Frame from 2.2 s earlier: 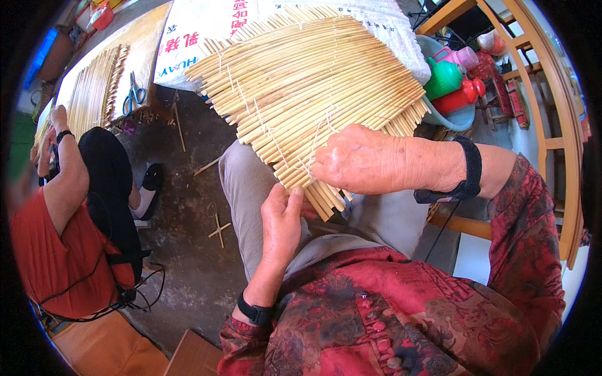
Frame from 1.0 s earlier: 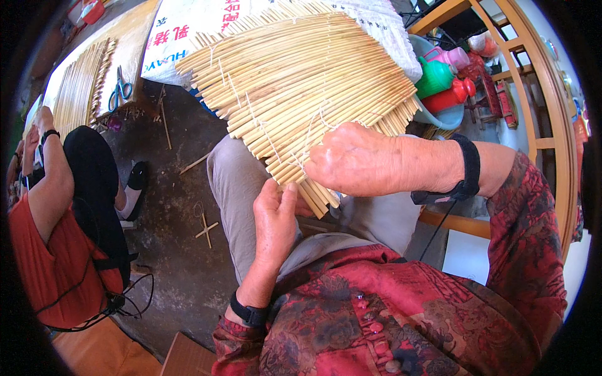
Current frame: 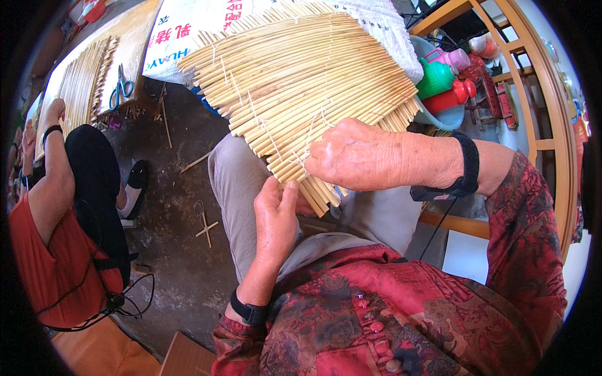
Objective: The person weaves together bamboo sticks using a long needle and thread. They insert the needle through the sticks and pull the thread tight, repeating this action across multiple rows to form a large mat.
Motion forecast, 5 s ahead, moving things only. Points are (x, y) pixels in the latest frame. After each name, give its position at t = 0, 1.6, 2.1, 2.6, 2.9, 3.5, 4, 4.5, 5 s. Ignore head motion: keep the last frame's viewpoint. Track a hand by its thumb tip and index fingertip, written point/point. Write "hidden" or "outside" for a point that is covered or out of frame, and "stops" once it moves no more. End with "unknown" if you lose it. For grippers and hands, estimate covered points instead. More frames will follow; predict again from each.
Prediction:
bamboo stick mat: (300, 91) (299, 87) (298, 86) (299, 87) (298, 86) (314, 113) (359, 117) (477, 89) (435, 94)
long needle with white thread: (305, 160) (303, 156) (303, 155) (303, 155) (300, 153) (320, 154) hidden hidden hidden
left hand: (294, 181)/(299, 175) (292, 177)/(297, 178) (293, 176)/(299, 173) (293, 177)/(299, 171) (291, 174)/(297, 170) (288, 180)/(291, 180) (341, 176)/(332, 180) (373, 214)/(384, 184) (365, 178)/(391, 159)
right hand: (334, 169)/(331, 164) (326, 164)/(328, 160) (326, 164)/(328, 160) (326, 164)/(328, 159) (323, 162)/(326, 156) (351, 208)/(350, 173) (367, 161)/(373, 132) (500, 150)/(497, 129) (454, 170)/(452, 144)

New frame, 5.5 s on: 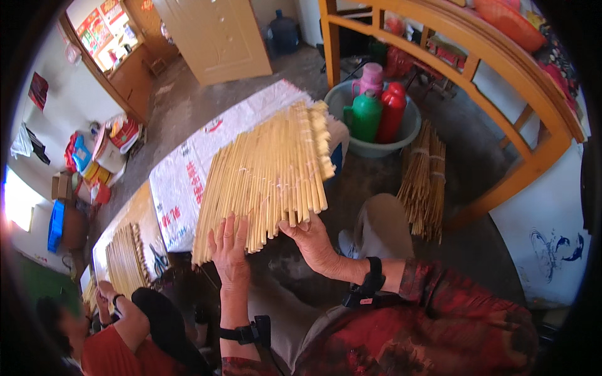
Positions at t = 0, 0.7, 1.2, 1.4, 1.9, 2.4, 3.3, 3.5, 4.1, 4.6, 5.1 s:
bamboo stick mat: (265, 174) (249, 204) (241, 188) (241, 171) (245, 178) (218, 184) (208, 172) (209, 164) (200, 143) (164, 151) (148, 148)
long needle with white thread: hidden hidden (276, 240) hidden hidden hidden (230, 267) (224, 258) (204, 226) (132, 202) (112, 204)
left hand: (239, 241)/(243, 218) (272, 279)/(268, 257) (233, 244)/(235, 227) (227, 236)/(224, 218) (244, 248)/(233, 229) (219, 242)/(202, 237) (197, 239)/(180, 245) (190, 231)/(175, 240) (158, 212)/(146, 221) (112, 184)/(106, 203) (92, 187)/(96, 209)
right hand: (287, 222)/(286, 207) (271, 270)/(260, 261) (286, 260)/(279, 250) (273, 223)/(268, 214) (267, 228)/(260, 216) (240, 231)/(233, 221) (201, 251)/(202, 245) (196, 248)/(196, 240) (215, 233)/(211, 227) (148, 205)/(140, 193) (126, 206)/(120, 196)

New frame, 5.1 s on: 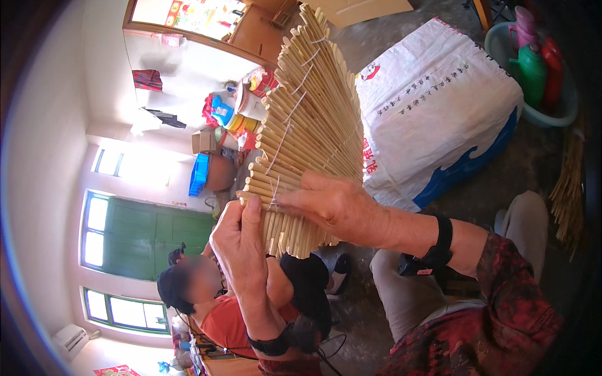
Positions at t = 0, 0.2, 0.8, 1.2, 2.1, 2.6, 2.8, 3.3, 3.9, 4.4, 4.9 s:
bamboo stick mat: (310, 136) (307, 138) (304, 138) (300, 141) (321, 144) (408, 200) (411, 214) (405, 224) (393, 221) (385, 216) (375, 220)
long needle with white thread: (275, 201) (273, 204) (270, 205) (269, 207) (314, 225) hidden hidden hidden hidden hidden hidden
left hand: (249, 198)/(257, 214) (247, 199)/(257, 210) (245, 198)/(252, 210) (242, 199)/(251, 214) (300, 224)/(286, 233) (410, 292)/(391, 289) (417, 298)/(398, 294) (415, 308)/(395, 306) (399, 304)/(380, 305) (395, 299)/(368, 296) (386, 301)/(361, 300)
right hand: (297, 212)/(288, 202) (301, 214)/(288, 204) (292, 213)/(281, 203) (289, 212)/(277, 203) (334, 236)/(323, 228) (423, 294)/(415, 287) (431, 300)/(424, 293) (428, 299)/(421, 289) (414, 294)/(407, 283) (412, 299)/(405, 291) (413, 299)/(404, 291)

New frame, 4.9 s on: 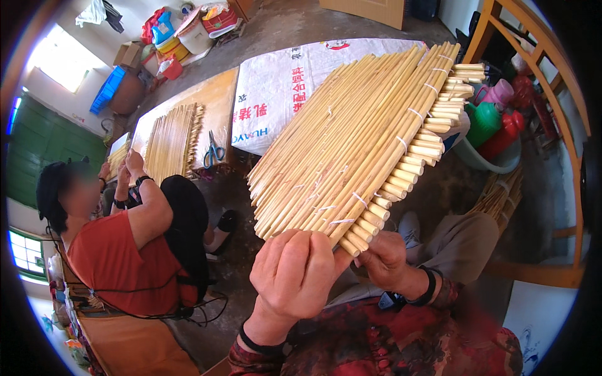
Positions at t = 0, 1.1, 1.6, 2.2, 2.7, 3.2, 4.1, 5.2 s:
bamboo stick mat: (355, 146) (353, 153) (355, 166) (362, 154) (353, 174) (329, 187) (334, 186) (331, 176)
long needle with white thread: hidden hidden (341, 235) (339, 223) (339, 235) (341, 255) hidden hidden
left hand: (344, 242)/(320, 236) (351, 246)/(326, 242) (356, 256)/(334, 245) (362, 251)/(349, 241) (346, 254)/(339, 249) (332, 269)/(317, 265) (322, 247)/(333, 240) (317, 240)/(328, 231)
right hand: (351, 252)/(346, 241) (353, 248)/(348, 245) (367, 252)/(351, 255) (373, 233)/(356, 234) (395, 267)/(390, 255) (351, 258)/(350, 250) (334, 258)/(337, 255) (343, 241)/(335, 220)

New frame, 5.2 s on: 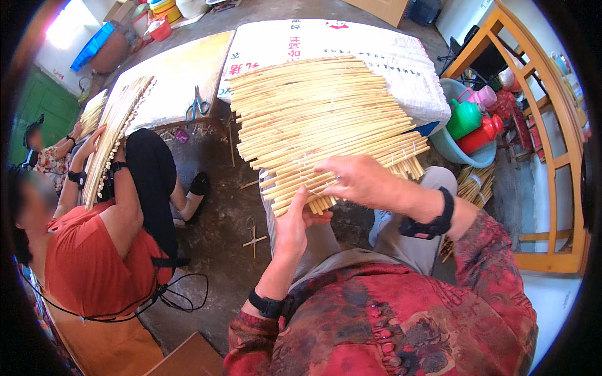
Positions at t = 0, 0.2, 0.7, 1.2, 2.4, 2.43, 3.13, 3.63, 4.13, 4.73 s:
bamboo stick mat: (320, 127) (317, 125) (322, 124) (319, 125) (323, 128) (323, 124) (324, 127) (326, 130) (392, 232) (414, 222)
long needle with white thread: hidden (312, 189) (337, 174) (338, 185) (401, 126) (405, 124) (336, 180) (346, 172) (450, 257) hidden
left hand: (300, 188)/(310, 183) (300, 192)/(309, 187) (301, 190)/(303, 179) (297, 190)/(297, 181) (299, 187)/(299, 175) (298, 188)/(300, 176) (265, 218)/(249, 209) (283, 195)/(286, 187) (348, 244)/(350, 247) (439, 138)/(431, 101)
right hand: (329, 188)/(322, 167) (320, 193)/(318, 182) (346, 164)/(339, 172) (343, 164)/(342, 174) (406, 111)/(406, 120) (409, 110)/(409, 118) (348, 182)/(341, 179) (356, 180)/(354, 173) (460, 243)/(449, 230) (474, 208)/(461, 202)

